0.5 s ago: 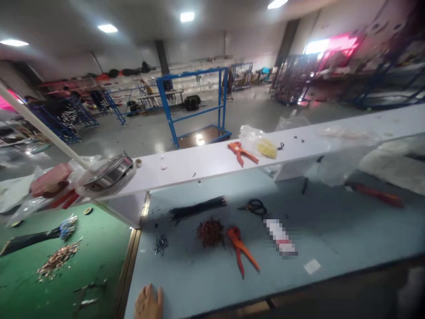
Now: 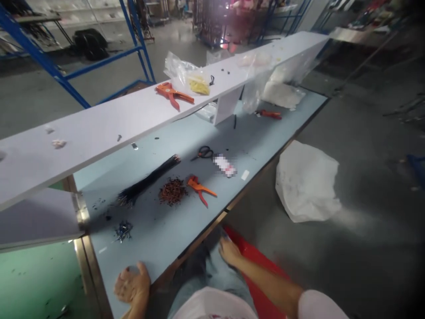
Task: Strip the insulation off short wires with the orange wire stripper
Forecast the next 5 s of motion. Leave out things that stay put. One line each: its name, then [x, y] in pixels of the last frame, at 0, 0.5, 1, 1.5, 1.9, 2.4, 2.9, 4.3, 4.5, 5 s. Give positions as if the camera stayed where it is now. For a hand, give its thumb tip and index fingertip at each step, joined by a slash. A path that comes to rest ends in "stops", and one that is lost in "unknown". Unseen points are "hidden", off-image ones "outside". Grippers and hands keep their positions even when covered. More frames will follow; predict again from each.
right hand: [223, 250]/[221, 246] [221, 251]/[223, 255] [226, 220]/[226, 222] [231, 227]/[233, 223] [231, 241]/[231, 239] [223, 226]/[230, 222] [223, 227]/[229, 221] unknown

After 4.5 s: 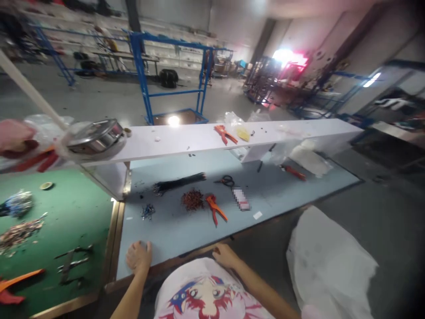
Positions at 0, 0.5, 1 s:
left hand: [147, 243]/[139, 243] [149, 243]/[142, 244] [182, 231]/[178, 228]
right hand: [216, 252]/[214, 253] [214, 219]/[217, 210] [212, 214]/[217, 207]

